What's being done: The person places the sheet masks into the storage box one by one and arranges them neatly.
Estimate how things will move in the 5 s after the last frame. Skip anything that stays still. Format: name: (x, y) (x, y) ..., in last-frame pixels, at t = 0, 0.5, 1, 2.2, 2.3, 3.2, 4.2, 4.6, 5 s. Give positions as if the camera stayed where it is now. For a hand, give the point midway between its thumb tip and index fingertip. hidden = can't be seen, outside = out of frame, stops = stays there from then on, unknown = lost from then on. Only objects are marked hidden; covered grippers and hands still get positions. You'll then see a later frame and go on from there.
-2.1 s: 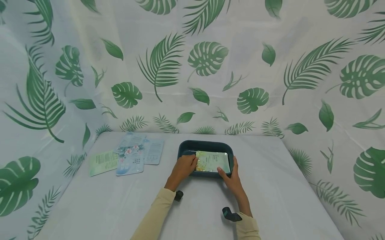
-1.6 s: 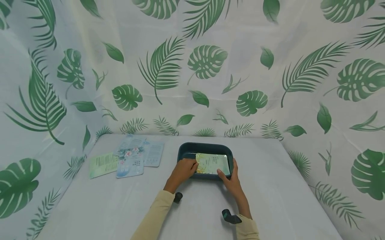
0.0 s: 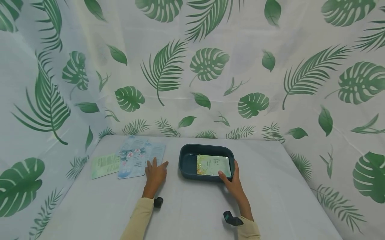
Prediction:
blue floral sheet mask packet: (155, 154) (155, 154) (154, 154) (147, 151) (149, 151) (181, 153) (207, 165) stops
left hand: (173, 166) (170, 163) (165, 166) (152, 150) (151, 150) (179, 150) (201, 160) (202, 161) (202, 164)

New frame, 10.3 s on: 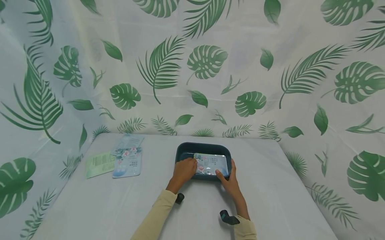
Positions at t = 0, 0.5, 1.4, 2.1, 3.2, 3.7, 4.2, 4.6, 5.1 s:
blue floral sheet mask packet: (128, 163) (128, 163) (128, 163) (127, 162) (121, 166) (122, 160) (143, 157) (161, 161) (171, 162)
left hand: (203, 162) (203, 162) (147, 164) (128, 170) (111, 170) (121, 165) (142, 158) (159, 159) (169, 158)

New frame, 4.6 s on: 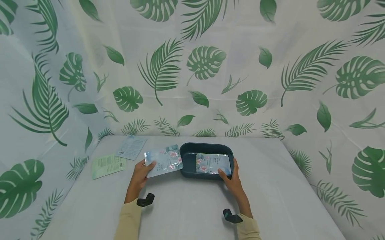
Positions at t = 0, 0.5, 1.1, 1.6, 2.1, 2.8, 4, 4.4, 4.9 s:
blue floral sheet mask packet: (163, 161) (173, 162) (182, 159) (192, 158) (199, 161) (209, 163) (212, 164) stops
left hand: (161, 159) (171, 158) (180, 154) (190, 152) (193, 152) (202, 161) stops

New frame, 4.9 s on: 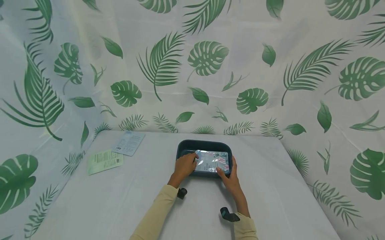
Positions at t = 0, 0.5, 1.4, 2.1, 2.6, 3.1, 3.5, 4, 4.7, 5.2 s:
pale green sheet mask packet with printed text: (105, 161) (105, 161) (105, 161) (105, 161) (106, 160) (106, 160) (106, 160) (101, 161) (116, 145) (165, 148)
left hand: (204, 160) (203, 159) (172, 150) (104, 169) (102, 165) (100, 164) (101, 163) (96, 163) (111, 148) (159, 144)

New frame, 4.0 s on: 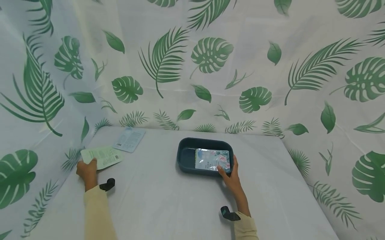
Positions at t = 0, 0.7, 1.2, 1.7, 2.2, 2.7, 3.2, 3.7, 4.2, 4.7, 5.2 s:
pale green sheet mask packet with printed text: (102, 157) (117, 142) (166, 146) (194, 154) (203, 159) (208, 160) (214, 159) stops
left hand: (97, 160) (112, 144) (160, 142) (189, 146) (197, 151) (202, 157) (205, 159) (206, 158) (206, 157) (205, 153) (203, 154)

